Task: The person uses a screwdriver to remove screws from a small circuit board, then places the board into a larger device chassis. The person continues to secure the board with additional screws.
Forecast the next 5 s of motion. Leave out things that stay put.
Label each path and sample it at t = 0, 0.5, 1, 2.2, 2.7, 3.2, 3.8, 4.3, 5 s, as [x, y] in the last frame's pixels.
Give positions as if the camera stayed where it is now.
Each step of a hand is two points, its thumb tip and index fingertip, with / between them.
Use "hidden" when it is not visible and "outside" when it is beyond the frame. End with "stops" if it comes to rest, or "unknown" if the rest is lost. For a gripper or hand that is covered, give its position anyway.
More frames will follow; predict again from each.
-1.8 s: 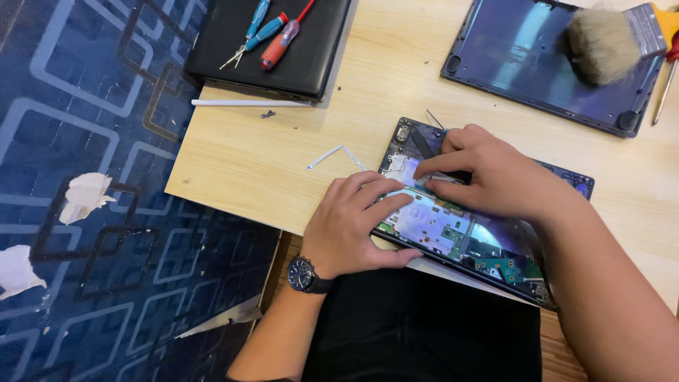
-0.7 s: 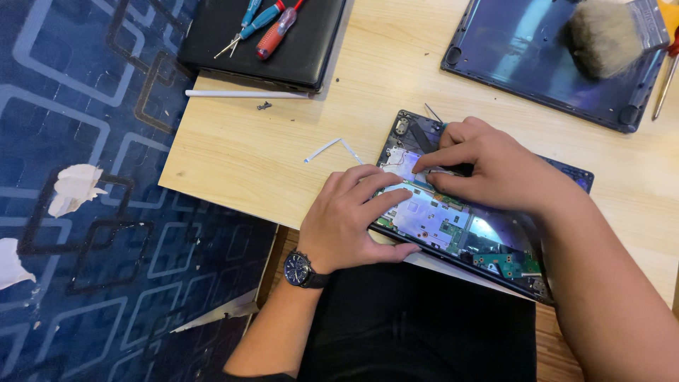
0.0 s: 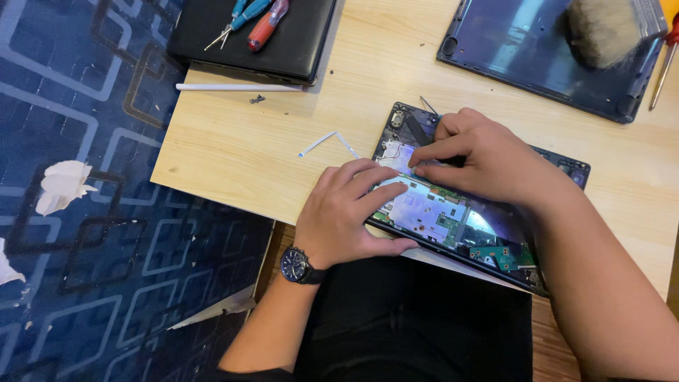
small blue precision screwdriver: [437, 116] [437, 115] [433, 115] [451, 114] [447, 118] stops
right hand: [421, 175]/[409, 163] [425, 174]/[410, 165] [425, 178]/[410, 167] [452, 175]/[410, 166] [439, 175]/[425, 167] [437, 179]/[417, 168] [435, 183]/[415, 174] [426, 181]/[412, 174] [422, 170]/[413, 167]

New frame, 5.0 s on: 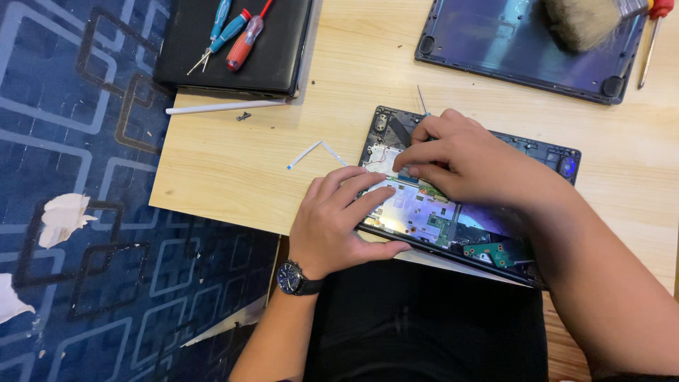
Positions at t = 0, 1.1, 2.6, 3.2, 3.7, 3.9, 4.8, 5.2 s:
small blue precision screwdriver: [426, 116] [420, 125] [415, 131] [413, 131] [412, 129] stops
left hand: [410, 245]/[393, 191] [412, 244]/[395, 190] [412, 244]/[391, 192] [413, 245]/[392, 193] [413, 243]/[392, 191] [413, 243]/[392, 191] [412, 244]/[396, 178] [402, 245]/[400, 176]

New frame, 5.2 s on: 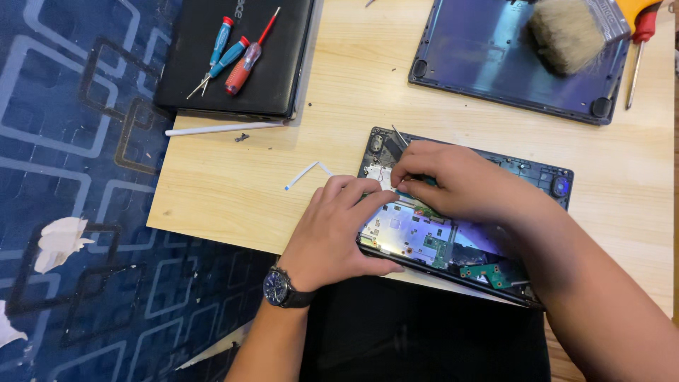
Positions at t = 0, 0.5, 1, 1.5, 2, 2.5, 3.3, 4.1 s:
small blue precision screwdriver: [407, 145] [408, 152] [408, 152] [408, 150] [409, 150] [408, 150] [408, 147] [495, 137]
left hand: [399, 266]/[395, 196] [399, 268]/[382, 208] [400, 267]/[383, 207] [401, 268]/[384, 206] [399, 268]/[385, 206] [400, 268]/[386, 204] [399, 267]/[387, 203] [393, 274]/[390, 161]
right hand: [401, 186]/[394, 189] [400, 191]/[392, 193] [402, 192]/[393, 194] [403, 194]/[393, 192] [402, 198]/[393, 193] [403, 195]/[391, 193] [403, 198]/[393, 194] [455, 142]/[454, 142]

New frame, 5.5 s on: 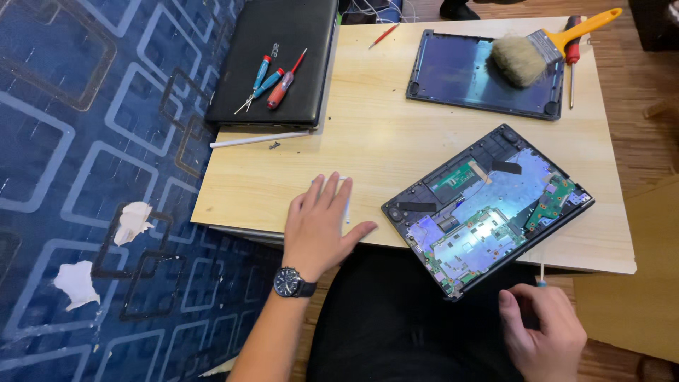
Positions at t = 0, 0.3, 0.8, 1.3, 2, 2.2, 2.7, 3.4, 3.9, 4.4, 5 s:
open laptop chassis with circuit boards: [486, 209] [486, 209] [487, 209] [451, 222] [437, 196] stops
small blue precision screwdriver: [541, 283] [523, 285] [551, 306] [587, 288] [564, 249] [557, 221] [533, 215] stops
bent white ribbon cable with blue ends: [342, 183] [257, 173] [238, 164] stops
left hand: [375, 224]/[348, 179] [300, 194]/[261, 168] [429, 284]/[436, 206] [435, 302]/[409, 251] [460, 250]/[448, 218] [452, 237]/[450, 221] [449, 230]/[447, 230] [449, 224]/[447, 227] [450, 225]/[449, 228] [449, 229]/[445, 219] [447, 226]/[447, 225]
right hand: [504, 292]/[508, 297] [494, 296]/[494, 298] [523, 315]/[517, 310] [565, 298]/[553, 294] [504, 259]/[521, 245] [505, 234]/[517, 220] [487, 234]/[490, 219] [479, 240]/[479, 222] stops

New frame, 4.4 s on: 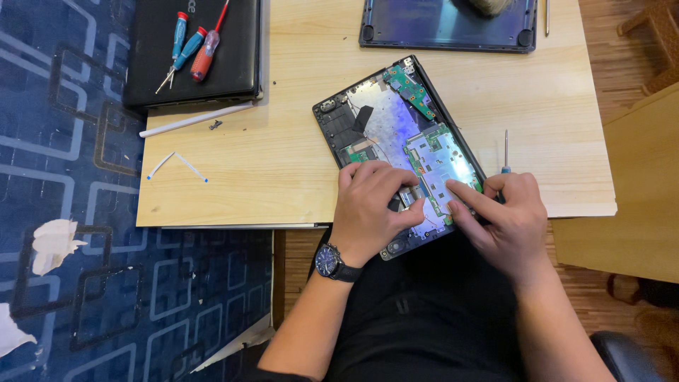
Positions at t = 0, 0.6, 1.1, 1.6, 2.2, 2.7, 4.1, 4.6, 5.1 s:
open laptop chassis with circuit boards: [403, 156] [403, 155] [402, 155] [403, 155] [403, 156] [402, 156] [389, 142] [388, 144] [401, 146]
left hand: [420, 196]/[414, 186] [417, 193]/[417, 193] [419, 193]/[418, 195] [420, 193]/[418, 195] [419, 195]/[419, 189] [426, 202]/[413, 166] [434, 226]/[402, 157] [433, 223]/[398, 148] [419, 197]/[403, 152]
right hand: [453, 201]/[452, 181] [453, 201]/[453, 181] [453, 201]/[453, 181] [439, 212]/[454, 175] [438, 213]/[450, 177] [449, 209]/[477, 165] [455, 209]/[474, 172] [454, 207]/[468, 176] [451, 202]/[469, 167]

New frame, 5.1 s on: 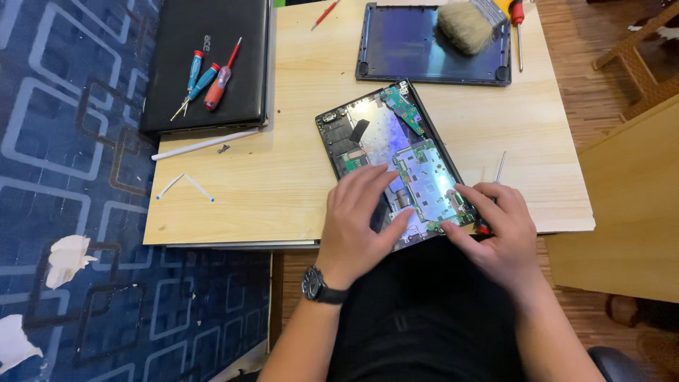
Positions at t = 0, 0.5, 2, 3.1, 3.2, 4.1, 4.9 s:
left hand: [413, 213]/[397, 172] [403, 209]/[400, 191] [406, 206]/[407, 201] [410, 205]/[406, 191] stops

